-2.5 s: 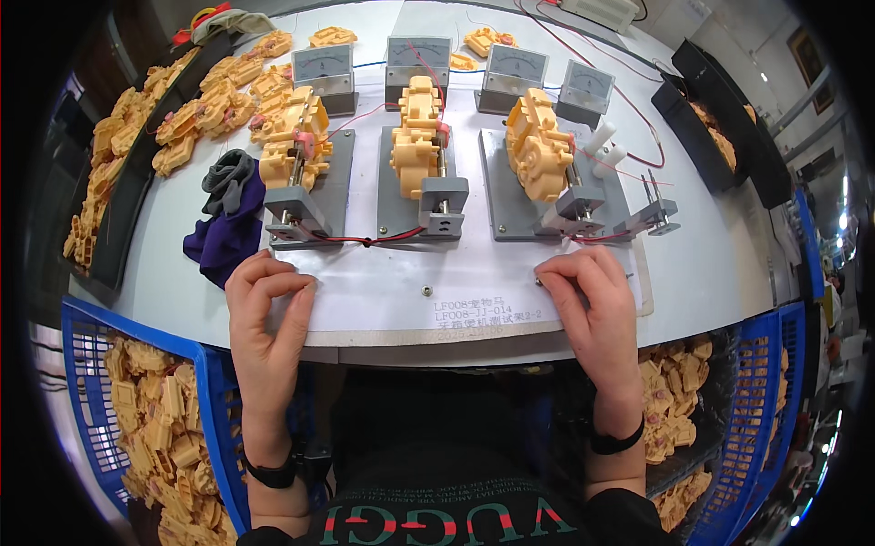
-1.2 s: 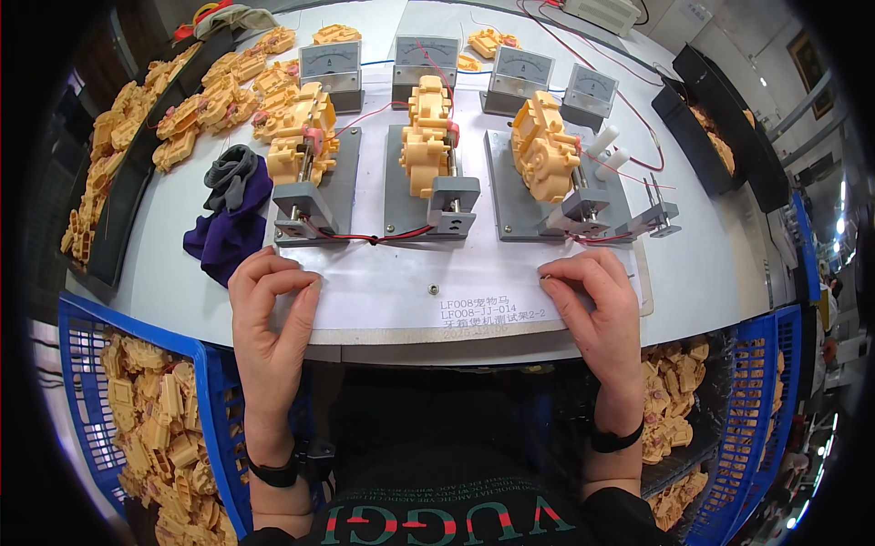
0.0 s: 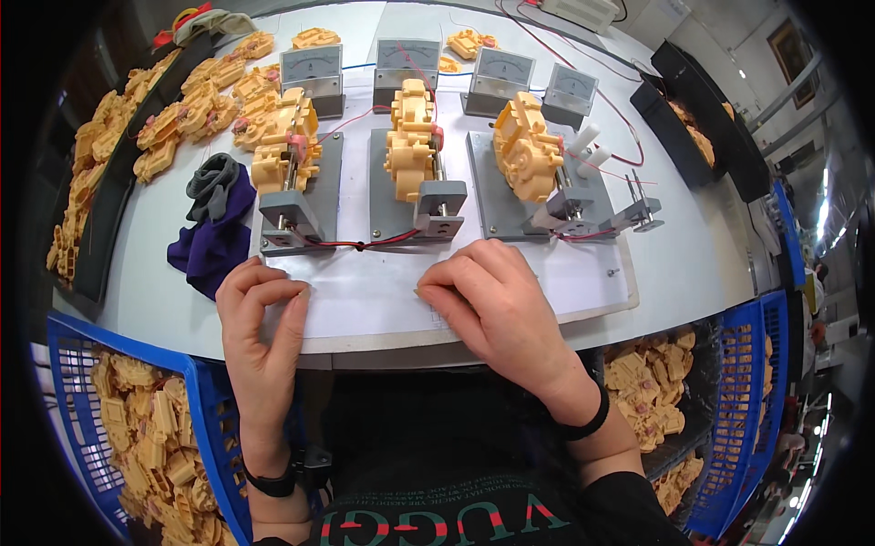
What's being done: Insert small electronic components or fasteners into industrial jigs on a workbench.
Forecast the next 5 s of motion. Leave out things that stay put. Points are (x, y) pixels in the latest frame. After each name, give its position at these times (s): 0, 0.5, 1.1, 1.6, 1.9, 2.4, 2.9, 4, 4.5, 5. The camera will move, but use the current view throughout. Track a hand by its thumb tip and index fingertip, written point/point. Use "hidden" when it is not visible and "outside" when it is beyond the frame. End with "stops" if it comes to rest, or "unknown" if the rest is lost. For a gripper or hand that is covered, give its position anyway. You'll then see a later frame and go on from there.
left hand: (302, 303)/(295, 294) (300, 305)/(295, 294) (307, 306)/(302, 292) (309, 305)/(303, 292) (304, 305)/(299, 296) (301, 308)/(296, 302) (284, 307)/(281, 302) (288, 305)/(288, 298) stops

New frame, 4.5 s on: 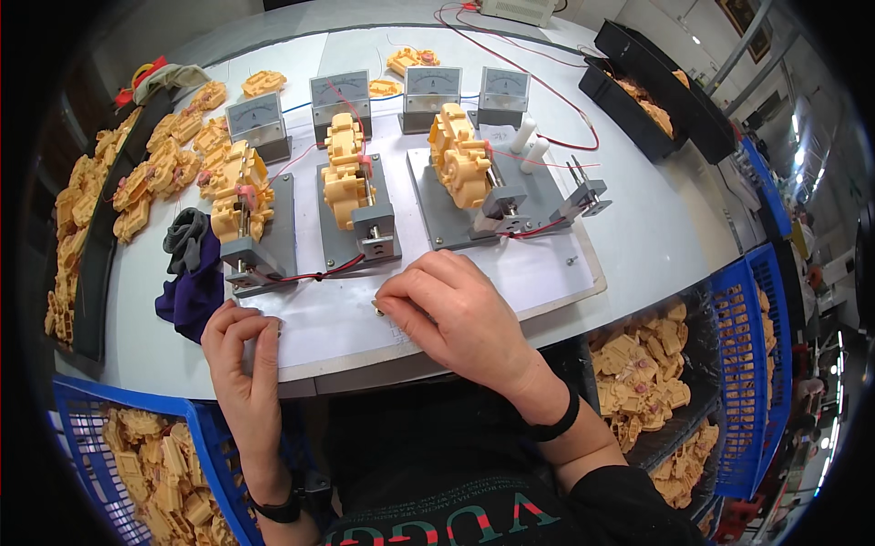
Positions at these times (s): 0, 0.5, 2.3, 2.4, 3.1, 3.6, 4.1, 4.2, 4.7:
left hand: (270, 334)/(268, 330) (271, 335)/(267, 331) (288, 335)/(280, 326) (287, 335)/(280, 325) (283, 335)/(278, 324) (287, 334)/(282, 323) (294, 335)/(289, 326) (295, 334)/(290, 324) (299, 331)/(290, 317)
right hand: (384, 306)/(394, 299) (383, 307)/(392, 300) (394, 307)/(398, 298) (394, 306)/(399, 296) (392, 303)/(397, 296) (397, 304)/(400, 294) (407, 300)/(407, 292) (412, 296)/(411, 289) (332, 342)/(332, 326)

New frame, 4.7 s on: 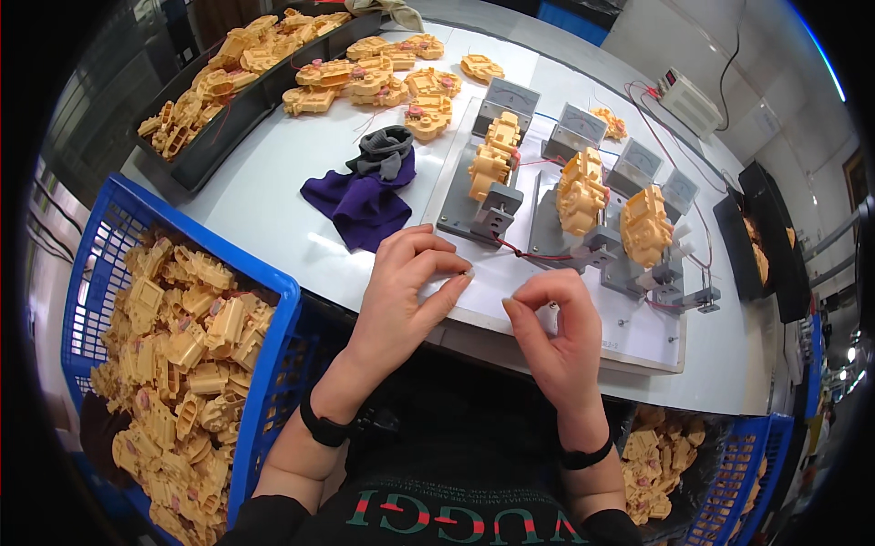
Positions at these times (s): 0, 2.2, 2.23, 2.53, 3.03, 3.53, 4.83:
tan plastic gearbox assembly: (495, 158) (472, 139) (459, 133) (536, 218) (689, 448) hidden hidden
left hand: (462, 284)/(460, 269) (478, 147)/(483, 101) (461, 137)/(476, 94) (474, 179)/(552, 87) (505, 297)/(542, 277) (476, 283)/(476, 272) (486, 303)/(490, 296)
right hand: (504, 306)/(519, 294) (430, 273)/(451, 211) (417, 273)/(438, 209) (523, 299)/(542, 218) (687, 448)/(703, 437) (582, 347)/(592, 327) (542, 318)/(550, 308)

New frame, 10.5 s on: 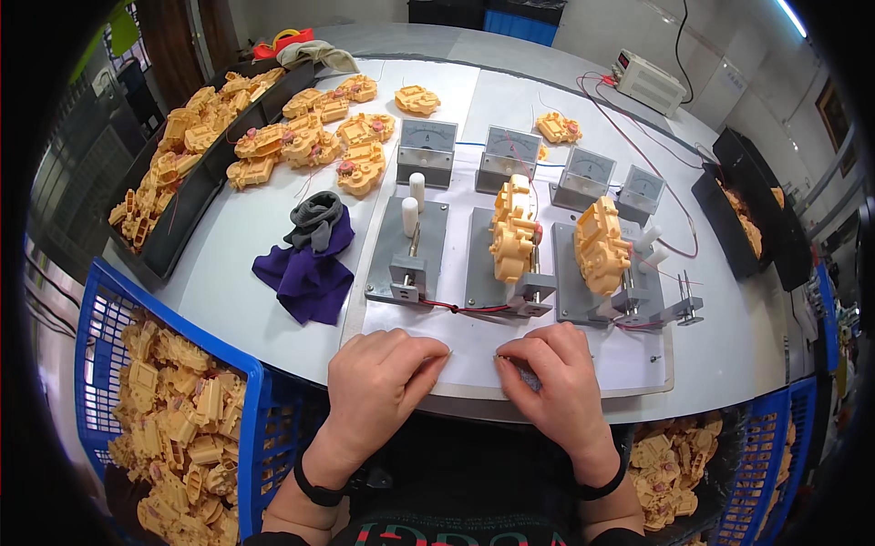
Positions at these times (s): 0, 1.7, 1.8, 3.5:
right hand: (502, 363)/(507, 353) (501, 351)/(509, 347) (501, 351)/(509, 347) (585, 358)/(590, 351)

